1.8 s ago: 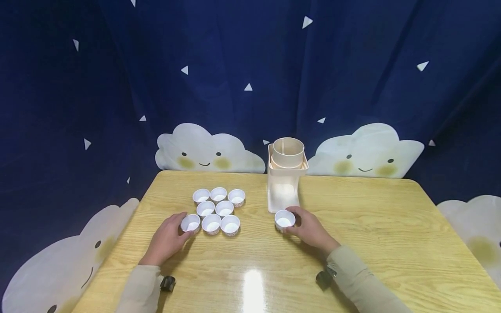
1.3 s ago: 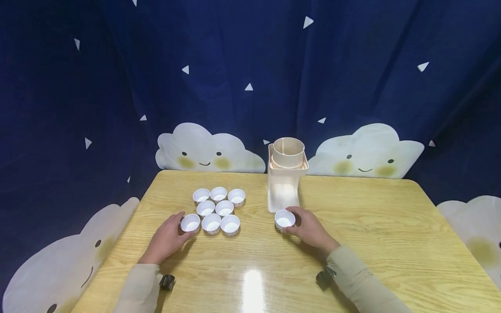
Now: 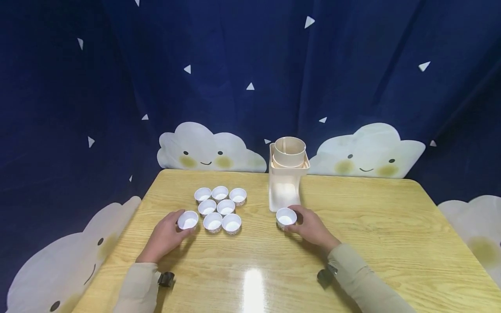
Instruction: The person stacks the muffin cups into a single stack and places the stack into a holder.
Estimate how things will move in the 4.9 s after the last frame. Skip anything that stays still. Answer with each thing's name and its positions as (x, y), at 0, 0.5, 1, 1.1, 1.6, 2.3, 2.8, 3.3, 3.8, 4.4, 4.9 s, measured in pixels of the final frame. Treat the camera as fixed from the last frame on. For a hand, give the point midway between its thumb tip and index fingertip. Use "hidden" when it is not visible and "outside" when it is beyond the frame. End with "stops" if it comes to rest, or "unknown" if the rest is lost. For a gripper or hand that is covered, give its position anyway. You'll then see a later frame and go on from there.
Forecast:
white muffin cup: (188, 221) (190, 214) (197, 213) (199, 214) (204, 212) (216, 213) (231, 212) (240, 212) (255, 208) (267, 208) (276, 210)
left hand: (191, 219) (194, 212) (202, 212) (203, 213) (208, 211) (221, 212) (234, 211) (244, 211) (258, 208) (271, 207) (278, 209)

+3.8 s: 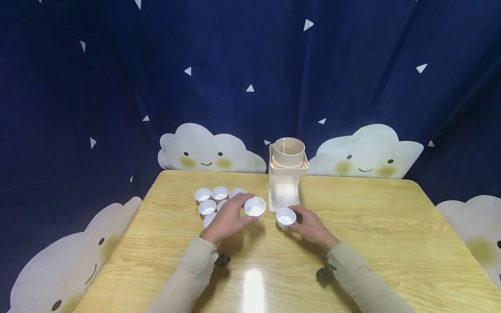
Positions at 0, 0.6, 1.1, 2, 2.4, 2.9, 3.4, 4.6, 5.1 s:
white muffin cup: (254, 208) (266, 207) (275, 209) (281, 210) (283, 210) (284, 212) (285, 213) stops
left hand: (258, 207) (270, 207) (278, 208) (284, 209) (286, 211) (287, 212) (288, 215) (287, 213) (285, 210)

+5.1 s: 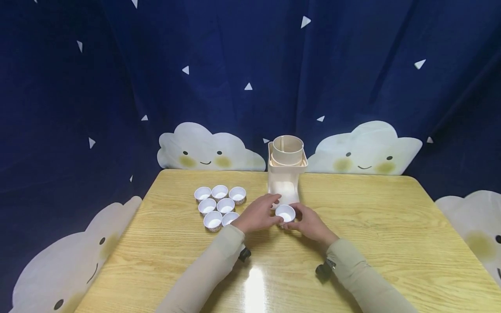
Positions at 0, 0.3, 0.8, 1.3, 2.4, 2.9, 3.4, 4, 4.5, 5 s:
left hand: (284, 207) (275, 208) (257, 200) (242, 204) (209, 221) (213, 220) (211, 221) (207, 226) stops

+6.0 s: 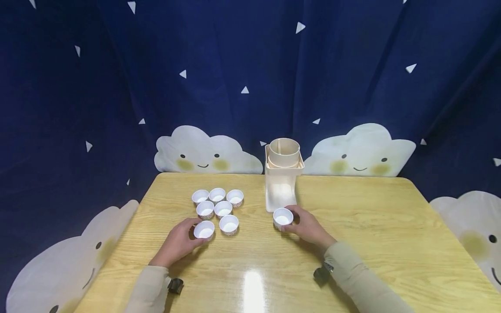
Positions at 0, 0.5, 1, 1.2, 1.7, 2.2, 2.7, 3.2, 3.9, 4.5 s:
white muffin cup: (204, 230) (204, 228) (209, 222) (214, 219) (232, 212) (245, 207) (256, 207) (265, 210) (275, 209) (284, 213)
left hand: (207, 231) (208, 229) (213, 224) (217, 220) (235, 213) (247, 209) (258, 207) (266, 210) (277, 210) (286, 213)

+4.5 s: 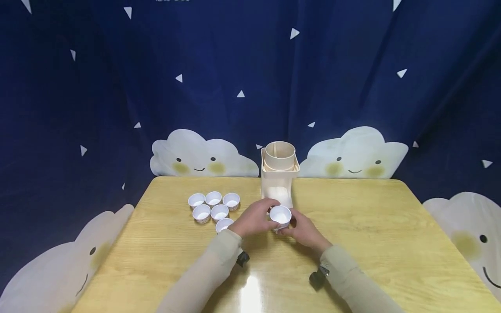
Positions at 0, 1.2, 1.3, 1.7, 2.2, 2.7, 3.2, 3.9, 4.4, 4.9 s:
left hand: (282, 215) (282, 218) (281, 218) (281, 218) (281, 218) (277, 216) (264, 212) (231, 222) (225, 225) (228, 233)

